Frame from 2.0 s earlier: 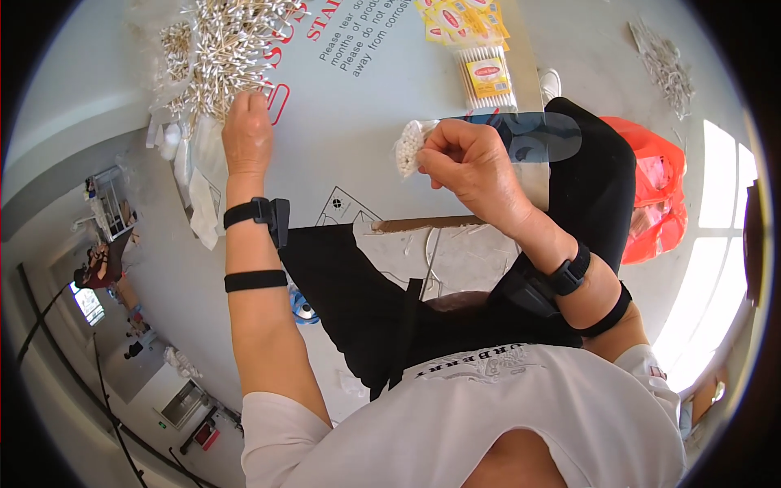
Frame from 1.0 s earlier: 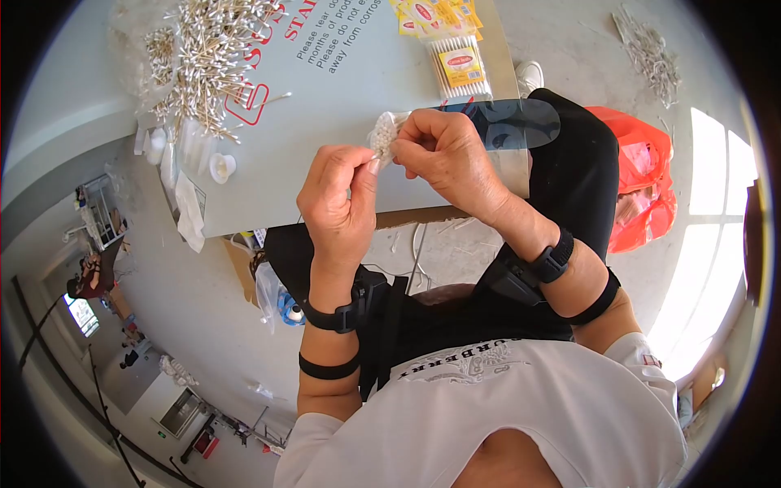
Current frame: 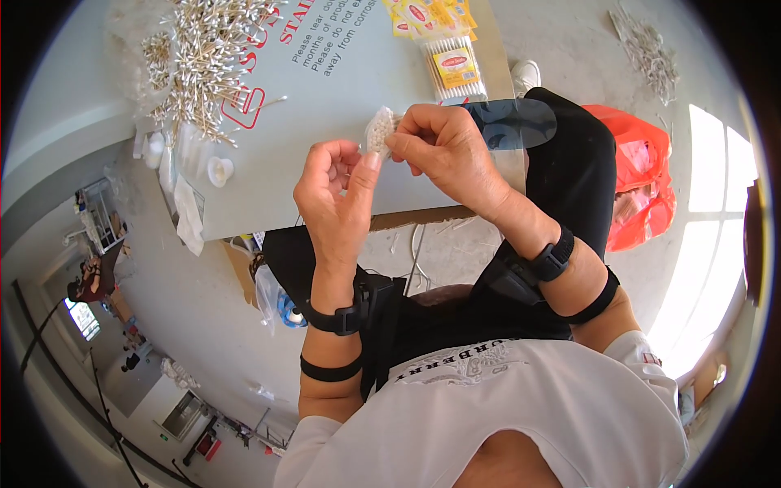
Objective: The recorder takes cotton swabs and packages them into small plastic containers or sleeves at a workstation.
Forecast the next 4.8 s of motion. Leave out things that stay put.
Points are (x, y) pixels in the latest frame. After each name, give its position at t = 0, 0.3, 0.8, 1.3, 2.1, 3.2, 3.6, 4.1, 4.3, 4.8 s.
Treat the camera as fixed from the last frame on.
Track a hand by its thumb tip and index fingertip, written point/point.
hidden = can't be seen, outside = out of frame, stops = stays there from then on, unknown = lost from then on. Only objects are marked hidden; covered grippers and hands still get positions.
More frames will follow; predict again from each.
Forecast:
cotton swab pack with yellow label: (381, 132) (382, 140) (397, 150) (400, 152) hidden (409, 135) (392, 140) outside outside outside
stacked cotton swab packs with yellow labels: (453, 68) (453, 68) (453, 68) (453, 68) (453, 68) (451, 65) (447, 75) outside outside outside
left hand: (380, 158)/(357, 151) (392, 158)/(366, 141) (394, 154)/(386, 148) (393, 148)/(391, 151) (397, 153)/(389, 157) (417, 166)/(393, 108) (381, 149)/(375, 119) outside outside outside
right hand: (391, 141)/(404, 149) (400, 139)/(393, 107) (415, 148)/(406, 140) (412, 141)/(423, 138) (415, 150)/(419, 145) (467, 66)/(487, 68) (442, 95)/(469, 71) outside outside outside

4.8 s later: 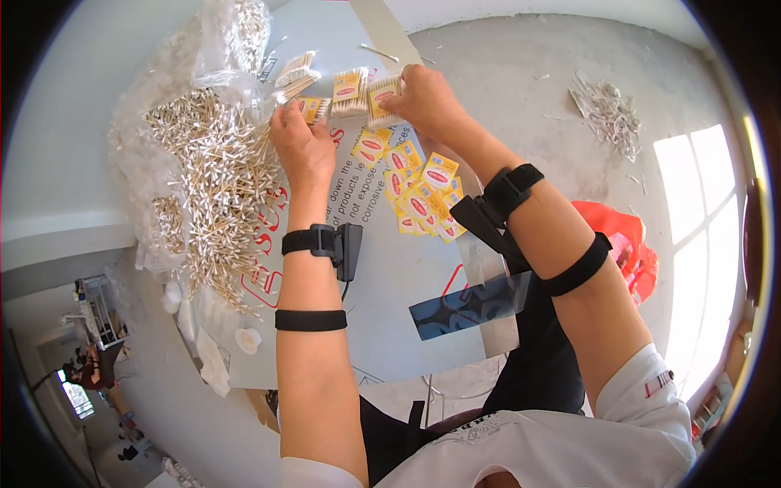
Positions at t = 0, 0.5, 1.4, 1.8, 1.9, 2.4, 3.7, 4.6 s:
stacked cotton swab packs with yellow labels: (386, 101) (392, 98) (393, 86) (382, 87) (386, 85) (388, 81) (397, 71) (397, 71)
left hand: (327, 123)/(302, 103) (365, 173)/(343, 134) (376, 133)/(355, 94) (369, 120)/(356, 85) (375, 123)/(361, 89) (350, 134)/(338, 102) (234, 346)/(228, 344) (212, 318)/(215, 321)
right hand: (387, 106)/(403, 85) (398, 114)/(385, 83) (401, 90)/(411, 69) (399, 98)/(411, 75) (397, 104)/(409, 75) (402, 93)/(414, 77) (383, 302)/(383, 293) (389, 337)/(385, 333)

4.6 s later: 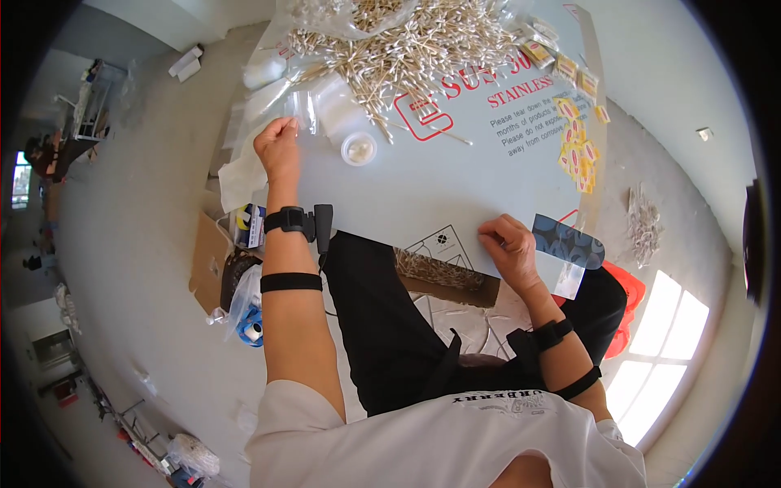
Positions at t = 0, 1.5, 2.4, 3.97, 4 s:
clear plastic sleeve: (300, 113) (295, 108) (486, 246) (531, 265) (529, 270)
left hand: (297, 118)/(296, 124) (303, 112)/(298, 113) (352, 151)/(354, 144) (515, 268)/(515, 259) (517, 279)/(519, 271)
right hand: (486, 238)/(487, 232) (485, 236)/(484, 233) (478, 230)/(467, 228) (532, 265)/(535, 268) (525, 269)/(529, 271)

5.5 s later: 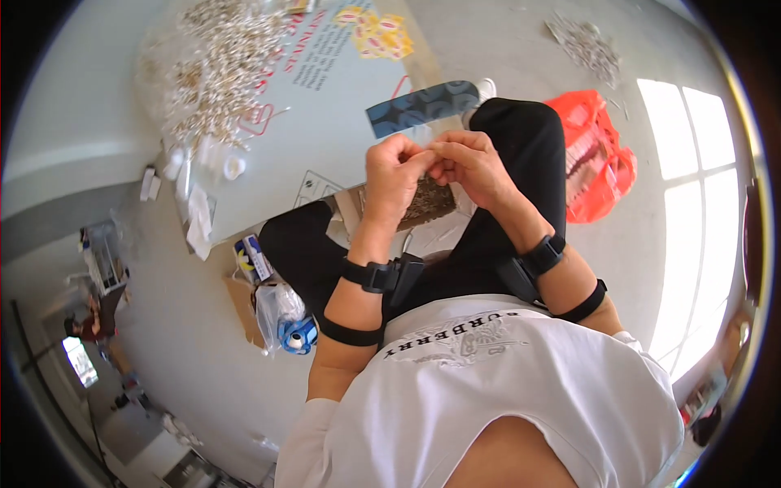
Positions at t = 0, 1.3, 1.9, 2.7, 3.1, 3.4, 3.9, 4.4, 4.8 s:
clear plastic sleeve: (430, 156) (501, 81) (488, 87) (467, 101) (451, 92) stops
single cotton swab: (303, 108) (303, 108) (303, 108) (303, 108) (303, 108) (303, 108) (343, 129) (346, 144) (351, 136)
left hand: (437, 151)/(425, 162) (478, 79)/(483, 70) (463, 86)/(460, 86) (440, 98)/(434, 90) (303, 120)/(295, 107) (297, 121)/(290, 113) (272, 108)/(269, 103) (326, 98)/(324, 86) (331, 144)/(319, 124)
right hand: (438, 144)/(431, 153) (485, 101)/(480, 102) (469, 113)/(466, 116) (440, 126)/(448, 135) (439, 118)/(445, 117) (322, 111)/(319, 97) (346, 120)/(338, 109) (368, 139)/(367, 131) (368, 128)/(364, 106)

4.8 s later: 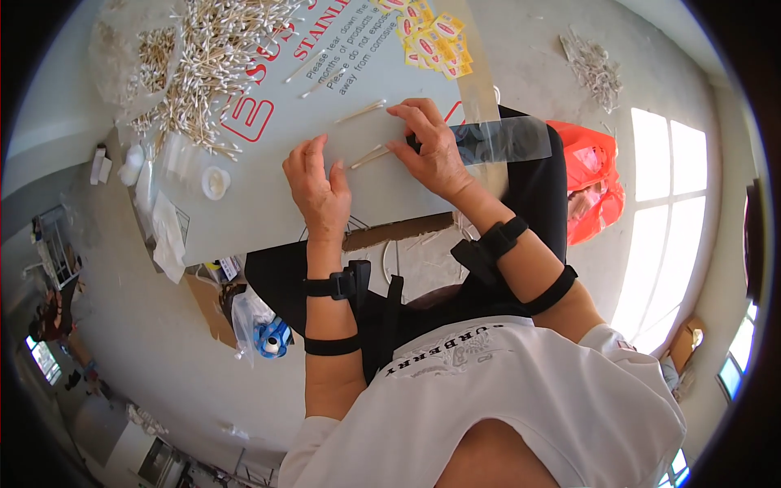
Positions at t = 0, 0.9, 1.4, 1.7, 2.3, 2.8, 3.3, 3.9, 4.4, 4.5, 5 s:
small bunch of cotton swabs: hidden hidden hidden hidden hidden (251, 81) (330, 75) (330, 81) (338, 81) stops
left hand: (338, 160)/(327, 135) (337, 146)/(334, 143) (362, 181)/(341, 149) (392, 165)/(360, 122) (347, 137)/(303, 107) (257, 107)/(230, 82) (291, 102)/(273, 73) (347, 121)/(314, 89) (358, 121)/(324, 87) (363, 124)/(330, 91) (364, 126)/(330, 92)
right hand: (390, 149)/(391, 123) (384, 120)/(385, 118) (379, 124)/(376, 112) (328, 73)/(315, 50) (350, 110)/(346, 97) (253, 88)/(251, 74) (351, 74)/(353, 64) (376, 77)/(382, 75) (391, 78)/(396, 78) (384, 78)/(389, 79) (359, 86)/(363, 87)

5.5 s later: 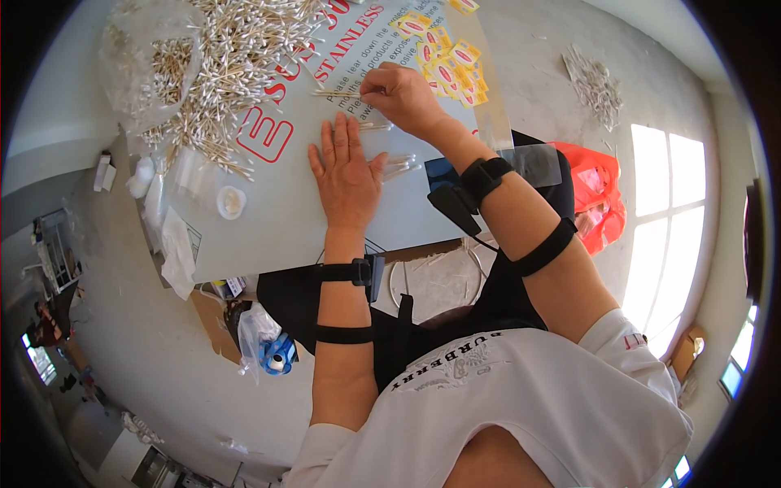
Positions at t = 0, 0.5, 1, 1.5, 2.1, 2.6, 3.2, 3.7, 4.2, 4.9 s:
small bunch of cotton swabs: (356, 111) (359, 123) (366, 124) (373, 124) (403, 158) (414, 164) (417, 160) (417, 159) (417, 159) (428, 161)
left hand: (381, 153)/(352, 119) (383, 154)/(351, 118) (383, 159)/(361, 117) (391, 154)/(359, 116) (393, 165)/(369, 127) (382, 147)/(356, 119) (414, 184)/(389, 137) (372, 162)/(352, 125) (443, 129)/(438, 127) (410, 169)/(392, 131)
right hand: (367, 96)/(368, 92) (366, 106)/(372, 106) (317, 56)/(327, 47) (345, 61)/(349, 59) (408, 128)/(401, 111) (420, 131)/(414, 114) (416, 143)/(421, 142) (438, 137)/(443, 136) (509, 127)/(508, 129) (430, 149)/(433, 148)

